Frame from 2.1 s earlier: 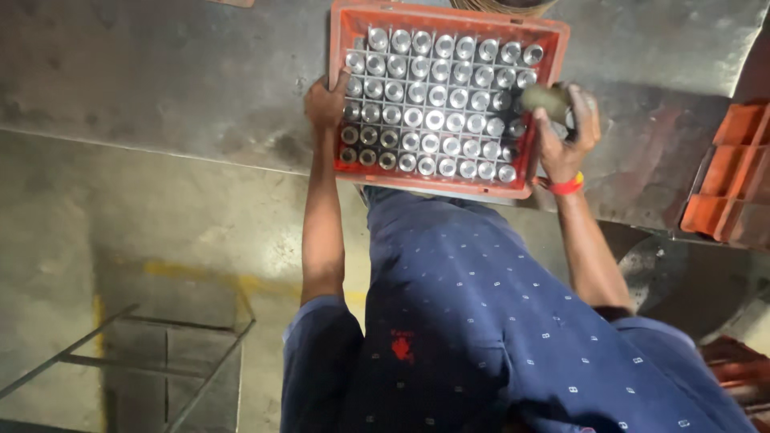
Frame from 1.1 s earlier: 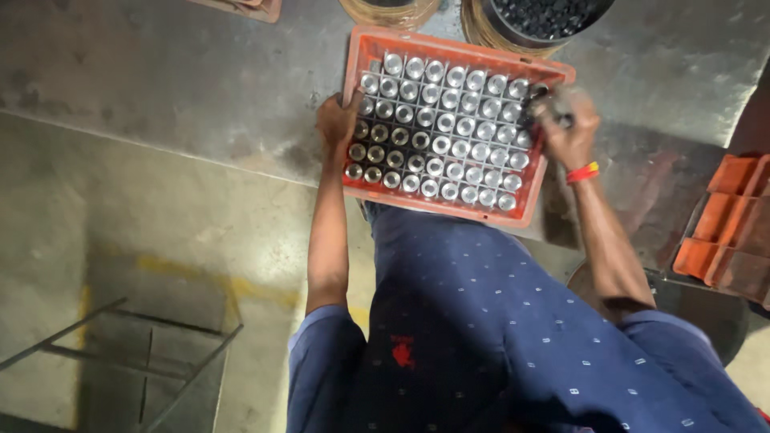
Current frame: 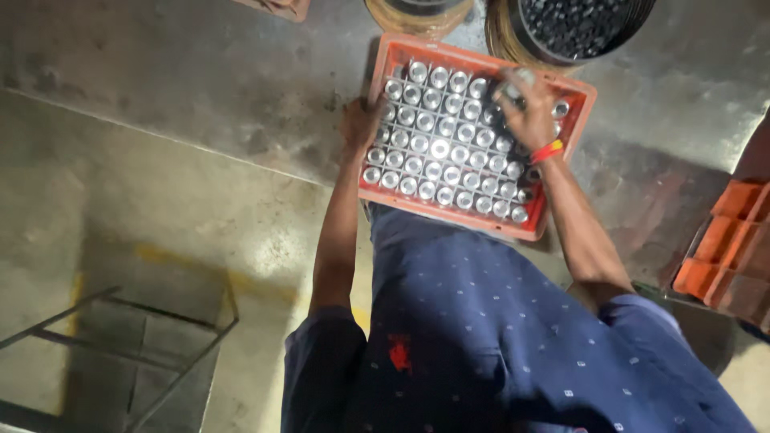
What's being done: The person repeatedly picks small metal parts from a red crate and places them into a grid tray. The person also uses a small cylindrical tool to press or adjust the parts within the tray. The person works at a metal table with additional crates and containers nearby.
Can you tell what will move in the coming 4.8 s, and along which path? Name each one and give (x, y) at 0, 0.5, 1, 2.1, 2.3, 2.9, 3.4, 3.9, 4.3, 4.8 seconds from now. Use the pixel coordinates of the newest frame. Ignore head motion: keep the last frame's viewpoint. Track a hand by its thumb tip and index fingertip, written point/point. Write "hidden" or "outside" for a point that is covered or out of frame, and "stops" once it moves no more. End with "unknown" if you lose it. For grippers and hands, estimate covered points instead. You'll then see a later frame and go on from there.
pale cylindrical nylon tool: (510, 94) (524, 124) (528, 142) (519, 191) (499, 199) (489, 211) (454, 184) (408, 211) (445, 153) (443, 130)
left hand: (392, 87)/(376, 102) (390, 93)/(372, 100) (388, 100)/(369, 107) (390, 100)/(371, 107) (389, 101)/(372, 103) (385, 98)/(365, 99) (380, 104)/(363, 104) (371, 106)/(358, 100) (374, 103)/(355, 101) (373, 98)/(333, 72)
right hand: (493, 96)/(502, 67) (513, 123)/(530, 99) (522, 144)/(543, 128) (510, 198)/(535, 186) (492, 207)/(508, 190) (482, 217)/(501, 202) (442, 189)/(451, 175) (411, 224)/(399, 205) (430, 162)/(438, 146) (428, 140)/(434, 117)

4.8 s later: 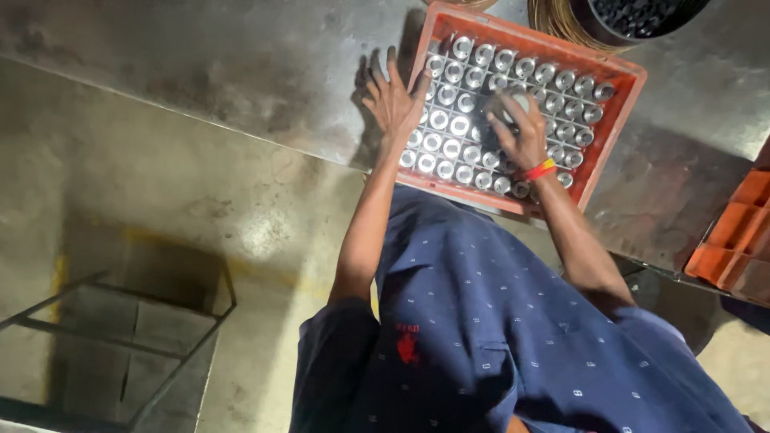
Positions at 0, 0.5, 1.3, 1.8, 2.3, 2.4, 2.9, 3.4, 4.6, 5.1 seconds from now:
pale cylindrical nylon tool: (511, 105) (528, 76) (548, 38) (494, 52) (520, 43) (533, 68) (538, 135) (546, 107) (517, 170) (517, 159)
left hand: (432, 71)/(389, 42) (419, 60)/(373, 29) (411, 66)/(369, 37) (412, 70)/(373, 41) (436, 79)/(405, 50) (445, 85)/(414, 56) (471, 110)/(447, 83) (447, 147)/(421, 125) (442, 151)/(419, 139) (443, 149)/(425, 137)
right hand: (493, 115)/(503, 91) (516, 77)/(543, 54) (532, 41)/(555, 10) (487, 49)/(500, 22) (504, 43)/(534, 7) (529, 72)/(568, 41) (531, 141)/(567, 114) (534, 110)/(556, 87) (503, 176)/(518, 159) (504, 167)/(520, 152)

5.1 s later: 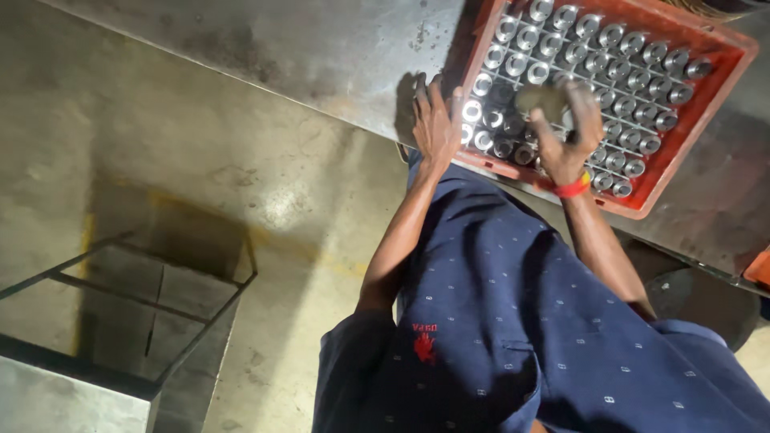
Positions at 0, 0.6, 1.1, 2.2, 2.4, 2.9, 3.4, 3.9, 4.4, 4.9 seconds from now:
pale cylindrical nylon tool: (545, 101) (529, 135) (528, 143) (477, 145) (524, 85) (536, 48) (543, 20) outside (538, 108) (635, 177)
left hand: (458, 92)/(438, 80) (456, 89)/(437, 73) (457, 88)/(440, 75) (436, 92)/(427, 81) (437, 93)/(426, 82) (438, 94)/(427, 82) (440, 94)/(425, 84) (436, 94)/(427, 83) (432, 97)/(425, 85) (434, 98)/(424, 90)
right hand: (528, 112)/(549, 92) (530, 131)/(543, 116) (514, 151)/(533, 132) (473, 144)/(480, 125) (503, 101)/(521, 82) (516, 61)/(538, 33) (524, 31)/outside (530, 8)/outside (520, 118)/(532, 89) (615, 186)/(653, 180)

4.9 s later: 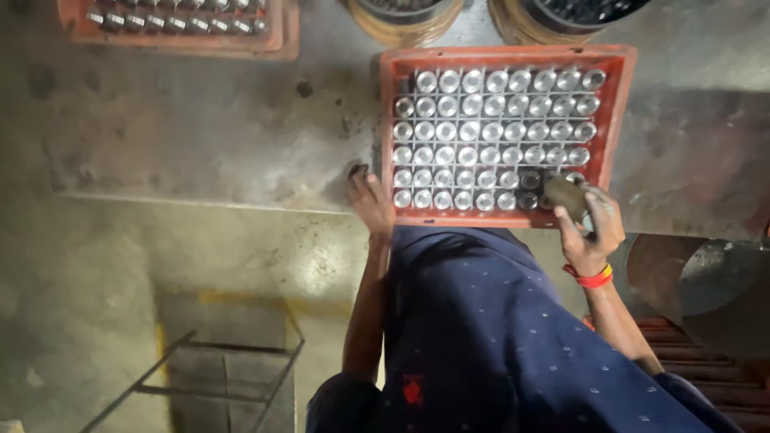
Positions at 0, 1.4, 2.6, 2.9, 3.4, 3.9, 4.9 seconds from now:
pale cylindrical nylon tool: (568, 198) outside stops
shiny metal cylinder: (426, 81) (426, 81) (404, 88) (417, 82) stops
shiny metal cylinder: (449, 81) (449, 81) (471, 90) (440, 80) stops
shiny metal cylinder: (403, 131) hidden hidden hidden (406, 103) (401, 106) (400, 128)
shiny metal cylinder: (403, 155) hidden hidden hidden hidden hidden (418, 137)
left hand: (371, 174)/(365, 165) (413, 102)/(402, 86) (419, 80)/(405, 62) (413, 98)/(415, 79) (427, 104)/(418, 88) (421, 126)/(419, 100) (425, 149)/(413, 125)
right hand: (558, 208)/(587, 197) (519, 22)/outside (451, 97)/(463, 80) (452, 101)/(451, 84) (459, 101)/(464, 89) (453, 127)/(458, 104) (446, 146)/(466, 129)

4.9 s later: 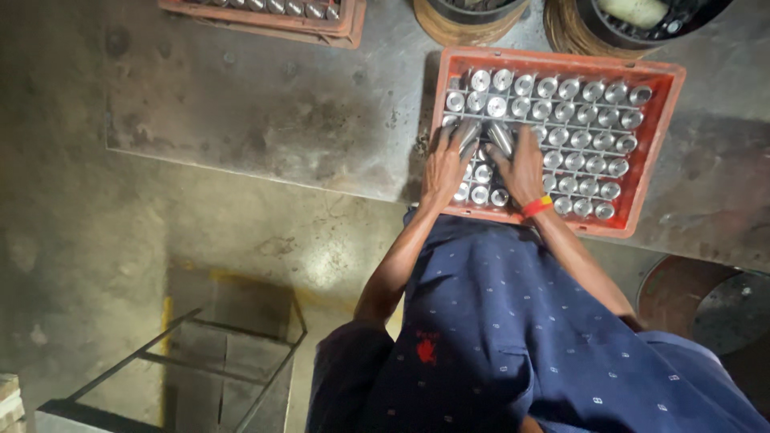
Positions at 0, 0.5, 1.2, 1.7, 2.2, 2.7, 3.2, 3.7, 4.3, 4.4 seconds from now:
shiny metal cylinder: (467, 136) (464, 146) (449, 147) stops
shiny metal cylinder: (480, 194) (480, 194) (480, 194) (480, 194) (480, 194) (496, 195) (513, 195) (479, 198) stops
shiny metal cylinder: hidden hidden hidden (470, 151) (470, 151) (470, 151) (470, 151) (470, 151) (472, 134) (486, 130)
left hand: (472, 148)/(463, 124) (476, 152)/(461, 144) (459, 179)/(470, 159) (471, 179)/(465, 163) (457, 196)/(465, 174) (467, 190)/(469, 184) (471, 192)/(470, 181) (443, 197)/(452, 186) (449, 181)/(449, 177) (443, 183)/(443, 176)
right hand: (493, 147)/(514, 133) (481, 156)/(490, 153) (498, 176)/(501, 157) (502, 181)/(507, 170) (488, 197)/(497, 176) (474, 198)/(485, 175) (506, 190)/(509, 177) (491, 187)/(483, 174) (481, 133)/(480, 121) (502, 110)/(497, 100)

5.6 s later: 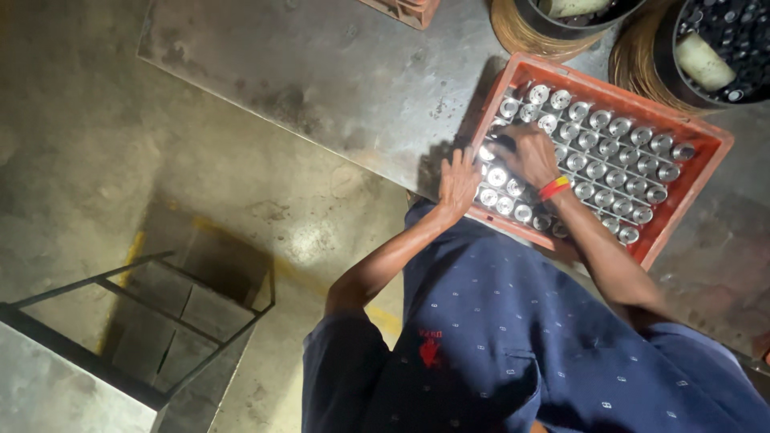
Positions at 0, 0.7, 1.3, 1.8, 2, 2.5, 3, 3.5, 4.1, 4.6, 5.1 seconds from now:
shiny metal cylinder: (529, 113) (531, 140) hidden hidden hidden hidden hidden (516, 120) (516, 120) (516, 120) hidden
shiny metal cylinder: (509, 108) (509, 108) (516, 109) (547, 129) (523, 115) (506, 114) stops
shiny metal cylinder: (599, 119) (599, 119) (599, 119) (599, 119) (599, 119) (599, 119) (619, 127) (589, 128) stops
shiny metal cylinder: (574, 133) (574, 133) (574, 133) (574, 133) (574, 133) (574, 133) (574, 133) (574, 133) (562, 135) stops
shiny metal cylinder: (595, 141) (595, 141) (595, 141) (595, 141) (595, 141) (595, 141) (595, 141) (595, 141) (631, 157) (580, 144) (580, 144)
shiny metal cylinder: hidden hidden hidden hidden hidden (570, 166) (570, 166) (570, 166) (570, 166) (570, 166) (622, 180)
left hand: (473, 174)/(472, 162) (482, 168)/(481, 151) (469, 196)/(490, 166) (480, 180)/(504, 154) (478, 181)/(497, 161) (546, 139)/(544, 122) (577, 96)/(572, 80) (549, 126)/(571, 108) (559, 107)/(547, 97) (546, 155)/(552, 139) (544, 151)/(539, 140)
right hand: (490, 143)/(503, 128) (519, 125)/(527, 106) (503, 115)/(507, 104) (546, 105)/(549, 97) (518, 125)/(525, 102) (593, 129)/(602, 121) (637, 115)/(648, 109) (590, 143)/(597, 129) (671, 148)/(652, 134) (578, 162)/(583, 153) (655, 178)/(632, 166)

